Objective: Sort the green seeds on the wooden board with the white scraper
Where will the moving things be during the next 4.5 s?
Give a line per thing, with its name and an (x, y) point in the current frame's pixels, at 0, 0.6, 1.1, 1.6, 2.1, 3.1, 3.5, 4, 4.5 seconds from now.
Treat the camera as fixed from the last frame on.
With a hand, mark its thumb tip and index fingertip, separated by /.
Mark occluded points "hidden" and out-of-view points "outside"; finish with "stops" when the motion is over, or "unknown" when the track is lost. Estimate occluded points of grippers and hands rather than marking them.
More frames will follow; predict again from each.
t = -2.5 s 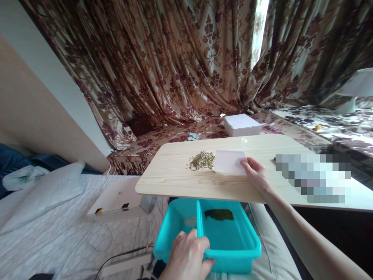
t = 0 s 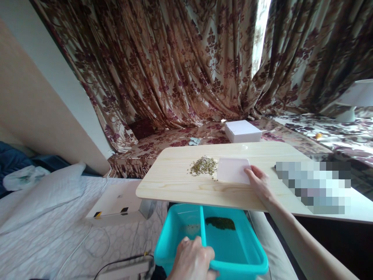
white plastic scraper: (234, 171) (230, 170) (231, 171) (229, 172) (228, 171) (221, 187) (231, 169) (228, 170) (226, 169)
left hand: (215, 272)/(211, 268) (215, 275)/(211, 268) (214, 273)/(212, 271) (214, 272)/(211, 267) (213, 270)/(212, 269) (210, 267)/(205, 266) (220, 269)/(217, 267) stops
right hand: (244, 169)/(243, 171) (240, 169)/(239, 170) (242, 169)/(239, 170) (240, 170)/(237, 170) (238, 170)/(235, 170) (235, 183)/(230, 183) (240, 168)/(238, 168) (238, 169)/(235, 170) (235, 168)/(232, 169)

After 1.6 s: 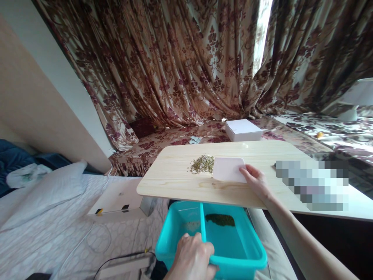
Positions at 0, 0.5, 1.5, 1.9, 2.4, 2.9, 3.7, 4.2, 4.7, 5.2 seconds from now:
white plastic scraper: (229, 170) (228, 170) (221, 185) (231, 167) (228, 168) (226, 167) (224, 169) (228, 168) (224, 171) (223, 171)
right hand: (240, 168)/(237, 168) (238, 168)/(235, 168) (235, 181)/(230, 181) (240, 166)/(238, 167) (238, 167)/(235, 169) (235, 166)/(232, 168) (234, 169)/(231, 169) (237, 169)/(235, 170) (234, 171)/(232, 172) (232, 170)/(230, 171)

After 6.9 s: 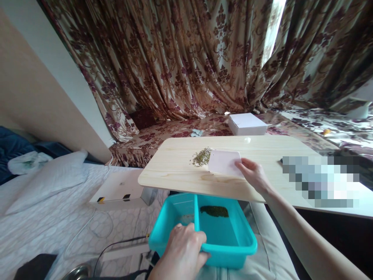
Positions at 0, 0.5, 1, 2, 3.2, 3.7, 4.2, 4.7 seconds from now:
white plastic scraper: (225, 163) (229, 165) (226, 166) (231, 162) (232, 163) (234, 166) (231, 168) (238, 163)
turquoise two-compartment bin: (203, 228) (200, 227) (200, 227) (218, 229) (216, 230) (214, 230) (207, 227) (209, 228)
left hand: (206, 254)/(202, 253) (204, 252)/(199, 251) (204, 251)/(200, 251) (221, 258)/(216, 251) (220, 258)/(216, 254) (218, 257)/(213, 254) (211, 252)/(206, 251) (213, 253)/(209, 251)
right hand: (235, 162)/(231, 162) (239, 165)/(236, 165) (236, 165)/(234, 166) (241, 162)/(238, 163) (243, 163)/(240, 163) (245, 166)/(243, 168) (242, 167)/(238, 168) (250, 163)/(246, 164)

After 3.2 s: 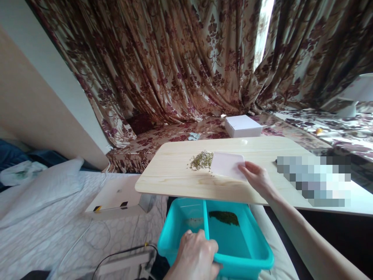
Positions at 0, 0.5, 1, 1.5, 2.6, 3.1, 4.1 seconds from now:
white plastic scraper: (228, 166) (230, 169) (227, 171) (234, 166) (228, 166) (228, 167) (217, 168)
turquoise two-compartment bin: (214, 235) (211, 235) (204, 232) (206, 233) (206, 233) (206, 234) (197, 230)
left hand: (218, 264)/(214, 260) (216, 264)/(211, 260) (209, 258)/(204, 258) (211, 260)/(207, 257) (210, 260)/(207, 259) (211, 260)/(208, 258) (202, 257)/(198, 254)
right hand: (238, 165)/(235, 166) (240, 168)/(238, 170) (237, 169)/(234, 170) (245, 166)/(241, 166) (238, 165)/(234, 165) (238, 166)/(235, 167) (227, 167)/(223, 168)

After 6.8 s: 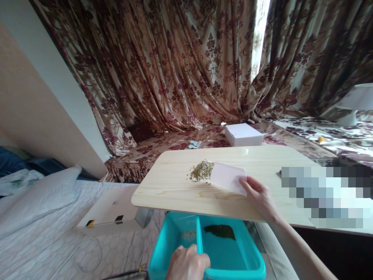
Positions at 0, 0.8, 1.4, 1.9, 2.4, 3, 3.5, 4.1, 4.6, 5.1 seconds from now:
white plastic scraper: (228, 178) (227, 179) (225, 180) (224, 180) (225, 181) (220, 186) (225, 181) (223, 179) (222, 179) (220, 180)
turquoise two-compartment bin: (206, 249) (206, 249) (206, 251) (206, 250) (204, 251) (195, 247) stops
left hand: outside/(208, 276) outside/(207, 279) outside outside/(207, 279) outside/(207, 279) (200, 277)/(197, 275) (204, 277)/(200, 277) (203, 277)/(198, 275) stops
right hand: (239, 179)/(236, 181) (239, 181)/(235, 181) (237, 182)/(234, 182) (236, 183)/(231, 180) (237, 182)/(233, 181) (232, 187)/(227, 186) (236, 182)/(232, 180) (234, 180)/(231, 180) (233, 180)/(230, 181) (231, 180)/(227, 179)

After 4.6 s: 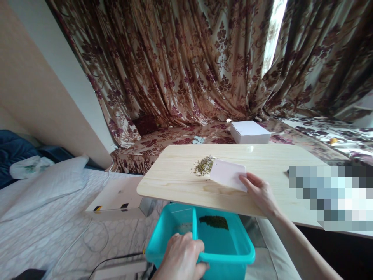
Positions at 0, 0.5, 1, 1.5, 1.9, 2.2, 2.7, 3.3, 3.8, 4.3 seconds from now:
white plastic scraper: (228, 174) (226, 175) (215, 180) (244, 171) (238, 167) (232, 170) (235, 175) (234, 173) (234, 175) (232, 178)
turquoise two-compartment bin: (200, 238) (200, 237) (181, 233) (219, 245) (214, 243) stops
left hand: (205, 265)/(201, 263) (204, 264)/(200, 261) (187, 255)/(184, 252) (221, 273)/(216, 270) (219, 273)/(215, 267) (220, 271)/(216, 266) (221, 272)/(216, 267) stops
right hand: (240, 175)/(236, 176) (238, 176)/(233, 175) (226, 181)/(221, 180) (256, 174)/(253, 172) (248, 169)/(244, 169) (243, 171)/(239, 170) (247, 174)/(242, 174) (245, 173)/(241, 173) (245, 175)/(241, 175) (243, 176)/(239, 176)

